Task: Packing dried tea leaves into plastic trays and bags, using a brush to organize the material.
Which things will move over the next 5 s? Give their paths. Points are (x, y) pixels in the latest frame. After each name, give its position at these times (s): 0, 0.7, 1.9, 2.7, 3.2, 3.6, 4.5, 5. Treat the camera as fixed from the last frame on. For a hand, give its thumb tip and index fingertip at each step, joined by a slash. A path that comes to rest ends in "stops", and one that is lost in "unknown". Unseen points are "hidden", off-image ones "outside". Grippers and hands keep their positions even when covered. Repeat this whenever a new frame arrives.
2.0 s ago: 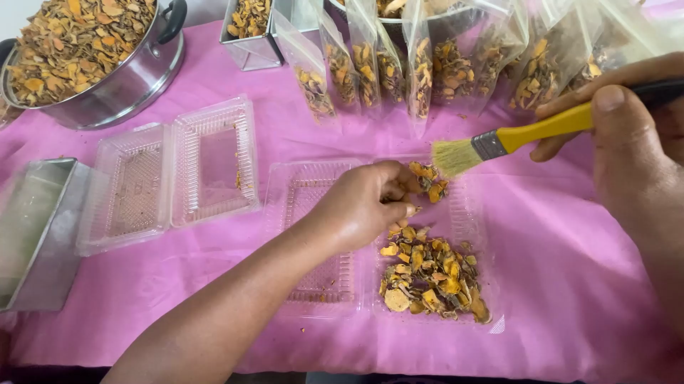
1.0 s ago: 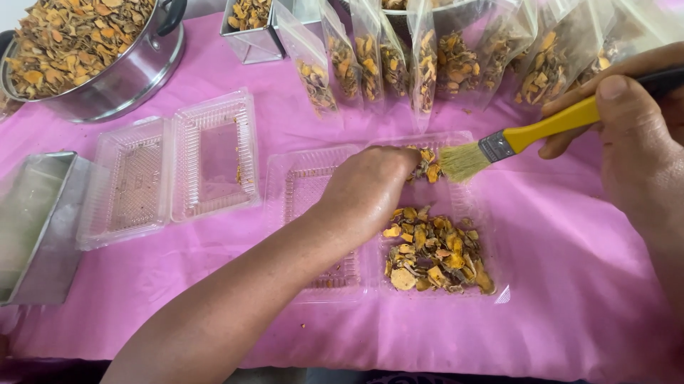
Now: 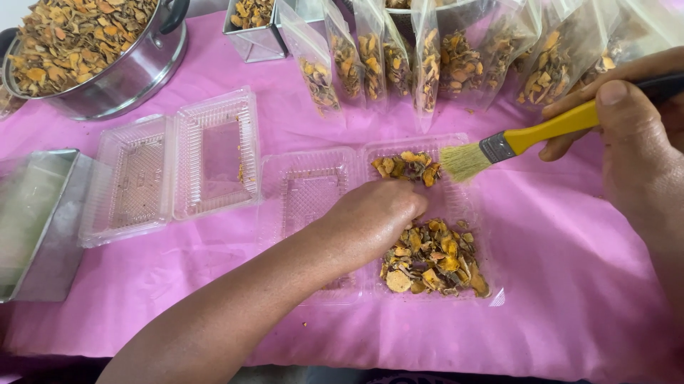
yellow-handled paintbrush: (558, 125) (564, 134) (561, 116) (535, 159) (490, 227) (509, 193) (530, 177) (526, 170)
left hand: (390, 223)/(404, 229) (416, 197)/(423, 189) (395, 168)/(396, 177) (384, 251)/(412, 249) (393, 328)/(404, 307) (391, 316)/(404, 299) (400, 221)/(407, 193) (387, 209)/(388, 175)
right hand: (612, 86)/(586, 88) (664, 103)/(618, 98) (607, 88)/(582, 85) (566, 148)/(544, 126) (526, 229)/(496, 207) (547, 195)/(518, 166) (607, 166)/(571, 151) (591, 143)/(566, 139)

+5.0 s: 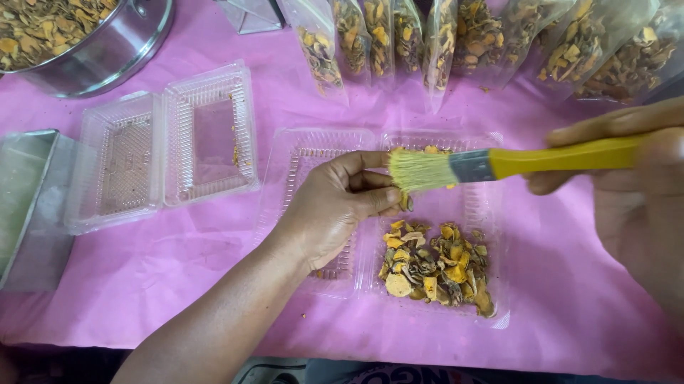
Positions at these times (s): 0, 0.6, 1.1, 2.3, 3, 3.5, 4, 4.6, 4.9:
yellow-handled paintbrush: (556, 159) (572, 158) (571, 189) (595, 127) (563, 200) (563, 204) (596, 135) (591, 137) (586, 145)
curled dried yellow-brown slice: (404, 198) (407, 186) (404, 168) hidden hidden hidden hidden hidden hidden
dried yellow slice: hidden hidden hidden hidden (413, 206) (398, 189) (420, 146) hidden hidden
left hand: (398, 199)/(399, 161) (404, 193)/(401, 147) (403, 178)/(398, 141) (421, 285)/(434, 289) (398, 217)/(410, 215) (389, 200)/(397, 196) (406, 149)/(410, 154) (429, 234)/(464, 197) (428, 266)/(437, 269)
right hand: (637, 129)/(606, 124) (683, 184)/(642, 140) (619, 174)/(581, 155) (650, 103)/(625, 89) (607, 203)/(576, 184) (639, 219)/(551, 217) (639, 122)/(582, 120) (620, 127)/(604, 114) (608, 135)/(586, 121)

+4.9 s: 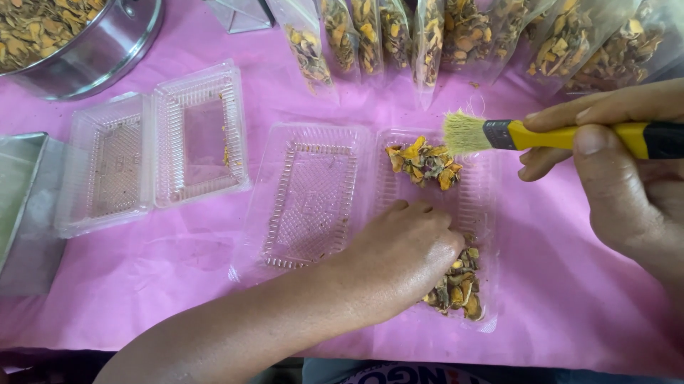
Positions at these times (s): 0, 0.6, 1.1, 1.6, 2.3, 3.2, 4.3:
yellow-handled paintbrush: (569, 137) (567, 145) (554, 229) (538, 206) (602, 105) (581, 125) (565, 144)
dried yellow slice: hidden hidden (403, 200) (405, 183) hidden hidden hidden
left hand: (420, 262)/(429, 265) (408, 234)/(453, 225) (393, 206)/(406, 172) (396, 197)/(400, 168) (418, 143)/(431, 127) (386, 159)/(398, 164) (371, 262)/(386, 277)
right hand: (589, 126)/(569, 113) (587, 137)/(567, 123) (593, 231)/(560, 218) (584, 210)/(565, 180) (665, 74)/(595, 83) (624, 117)/(617, 102) (606, 143)/(597, 128)

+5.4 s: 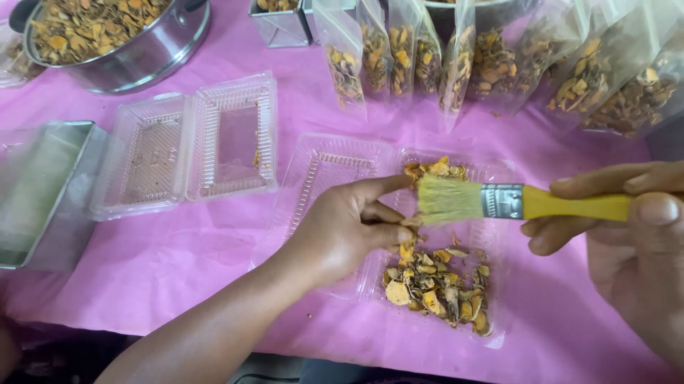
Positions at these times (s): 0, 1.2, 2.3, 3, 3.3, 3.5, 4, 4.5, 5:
yellow-handled paintbrush: (566, 206) (545, 210) (618, 143) (632, 128) (622, 128) (612, 136) (594, 150) (588, 156) (587, 158)
pinch of dried orange slices: (409, 235) (409, 208) (434, 210) hidden hidden hidden hidden hidden hidden
left hand: (411, 237)/(414, 179) (402, 211)/(403, 168) (435, 203)/(437, 149) (488, 162)/(469, 190) (464, 225)/(491, 198) (405, 251)/(462, 245) (406, 279)/(423, 293) (393, 281)/(416, 293) (434, 294)/(437, 296)
right hand: (662, 209)/(626, 180) (590, 204)/(571, 192) outside/(680, 121) outside/(682, 105) outside/(647, 110) outside/(622, 120) (659, 134)/(640, 126) (653, 140)/(627, 134) (652, 143)/(629, 133)

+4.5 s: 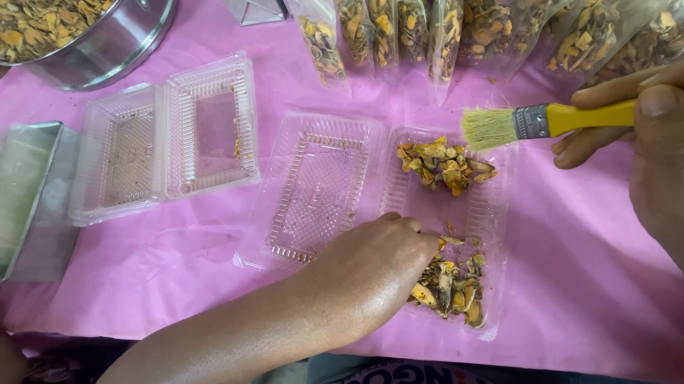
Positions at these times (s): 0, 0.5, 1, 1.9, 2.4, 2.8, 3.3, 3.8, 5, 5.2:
yellow-handled paintbrush: (588, 116) (587, 119) (587, 118) (577, 151) (565, 157) (559, 162) (557, 214) (555, 194) (588, 126) (574, 130)
pinch of thin dried slices: hidden hidden hidden (411, 230) (412, 227) (412, 224) (412, 221) (404, 202) hidden hidden
left hand: (386, 264)/(411, 274) (430, 274)/(432, 276) (419, 265)/(424, 272) (401, 228)/(401, 241) (372, 241)/(395, 251) (381, 244)/(392, 262) (417, 213)/(430, 196) (403, 204)/(412, 193) (385, 158)/(404, 161) (403, 181)/(414, 177)
right hand: (660, 92)/(631, 88) (659, 96)/(633, 86) (658, 92)/(599, 99) (653, 143)/(626, 125) (631, 152)/(605, 129) (622, 152)/(591, 135) (644, 214)/(611, 190) (606, 173)/(557, 178) (612, 95)/(567, 105) (567, 120)/(557, 110)

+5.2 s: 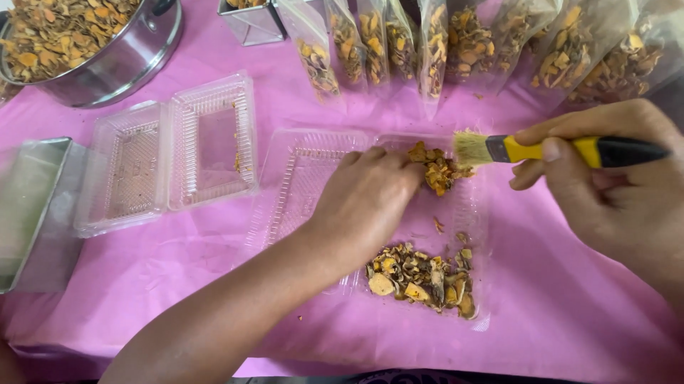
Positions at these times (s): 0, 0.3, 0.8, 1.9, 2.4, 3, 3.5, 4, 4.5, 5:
yellow-handled paintbrush: (550, 149) (541, 150) (534, 156) (534, 158) (541, 163) (563, 177) (579, 158) (547, 138) (553, 143) (536, 204)
bunch of pale dried slices: hidden hidden hidden hidden (449, 249) (408, 180) (410, 176) (414, 192) (409, 197) hidden
left hand: (396, 195)/(406, 192) (426, 246)/(442, 250) (432, 273)/(462, 270) (438, 294)/(438, 294) (406, 247)/(430, 255) (395, 206)/(409, 192) (401, 200)/(404, 196) (408, 216)/(412, 211) (408, 213)/(410, 220) (413, 212)/(420, 218)
right hand: (544, 140)/(534, 131) (537, 139)/(529, 137) (526, 150)/(527, 139) (531, 153)/(531, 144) (542, 156)/(525, 140) (642, 185)/(617, 169) (635, 151)/(619, 141) (600, 121)/(577, 116) (608, 127)/(594, 118) (596, 220)/(584, 192)

